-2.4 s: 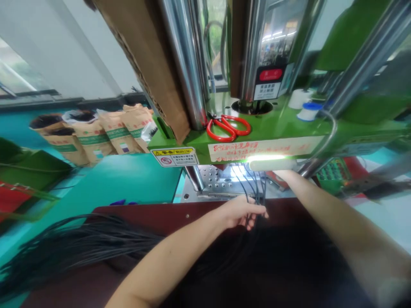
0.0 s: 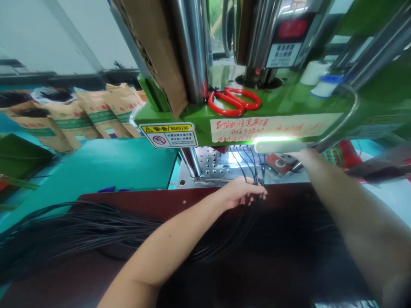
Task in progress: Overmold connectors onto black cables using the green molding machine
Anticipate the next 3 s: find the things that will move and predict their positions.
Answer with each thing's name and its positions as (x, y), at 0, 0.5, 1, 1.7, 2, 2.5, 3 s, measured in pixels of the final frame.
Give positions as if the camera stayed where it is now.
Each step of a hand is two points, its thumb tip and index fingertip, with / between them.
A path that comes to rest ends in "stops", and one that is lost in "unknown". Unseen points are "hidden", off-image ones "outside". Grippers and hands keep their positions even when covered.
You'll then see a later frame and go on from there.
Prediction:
small bunch of black cables: (253, 190) (251, 185) (248, 181) (254, 181) stops

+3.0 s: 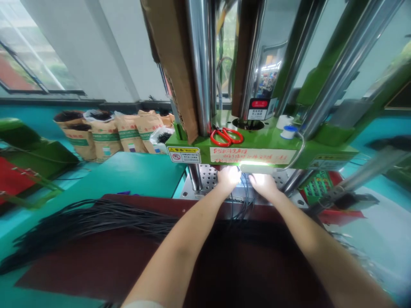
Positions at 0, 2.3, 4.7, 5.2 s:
right hand: (252, 175)/(252, 175) (242, 176)/(242, 174) unknown

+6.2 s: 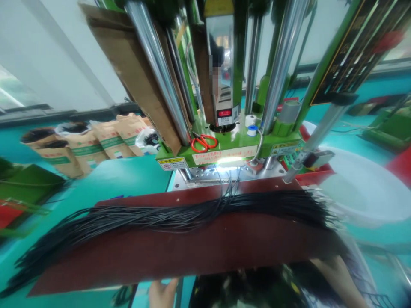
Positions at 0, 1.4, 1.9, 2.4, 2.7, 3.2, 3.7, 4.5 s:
small bunch of black cables with metal plugs: hidden hidden hidden hidden hidden (253, 193) (259, 187) (311, 259)
metal connector fixture bar: (212, 182) (220, 180) (246, 186) (257, 188) stops
right hand: (309, 251)/(311, 251) (237, 181)/(236, 177) (275, 186)/(270, 182) (292, 223)/(282, 212) (293, 227)/(285, 218) (295, 230)/(283, 224) (294, 234)/(283, 232) (314, 235)/(297, 230)

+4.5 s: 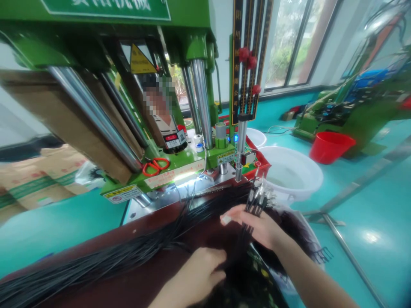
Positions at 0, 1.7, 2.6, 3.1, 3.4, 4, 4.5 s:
small bunch of black cables with metal plugs: (245, 233) (232, 218) (229, 241) (241, 247) (242, 240) (208, 234) (208, 234)
metal connector fixture bar: (215, 191) (215, 191) (215, 191) (215, 191) (215, 191) (206, 192) (216, 199)
right hand: (239, 213)/(229, 214) (252, 189)/(247, 198) (234, 235)/(238, 247) (239, 199)/(222, 199) (235, 204)/(222, 211) (222, 186)/(218, 187) (232, 209)/(233, 210)

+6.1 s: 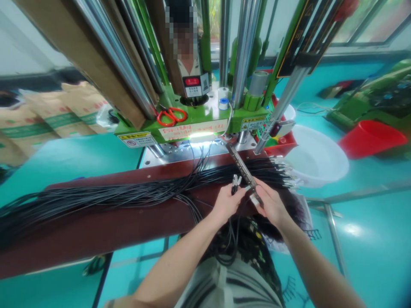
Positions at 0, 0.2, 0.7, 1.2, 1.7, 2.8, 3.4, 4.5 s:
small bunch of black cables with metal plugs: (234, 201) (233, 202) (226, 199) (228, 200) (218, 199) (220, 201) (223, 204) (223, 204)
metal connector fixture bar: (244, 172) (243, 172) (245, 172) (237, 175) (240, 175) (234, 182) (237, 183) (233, 184)
left hand: (248, 188)/(241, 195) (248, 188)/(239, 195) (233, 178)/(231, 187) (241, 186)/(237, 195) (217, 176)/(222, 182) (233, 184)/(226, 191) (226, 181)/(219, 198) (217, 178)/(215, 193)
right hand: (255, 185)/(250, 177) (253, 187)/(248, 178) (255, 185)/(250, 178) (249, 191)/(244, 181) (251, 187)/(246, 180) (247, 193)/(241, 183) (249, 190)/(243, 184) (248, 193)/(240, 186)

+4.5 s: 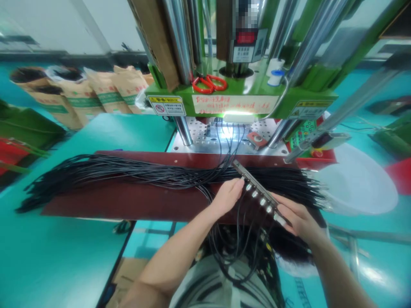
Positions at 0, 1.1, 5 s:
small bunch of black cables: (227, 156) (227, 156) (239, 154)
small bunch of black cables with metal plugs: (245, 207) (262, 221) (255, 185)
metal connector fixture bar: (260, 190) (283, 199) (268, 182)
left hand: (244, 179)/(239, 194) (237, 208)/(235, 207) (247, 140)/(259, 146)
right hand: (275, 204)/(266, 193) (300, 223)/(288, 205) unknown

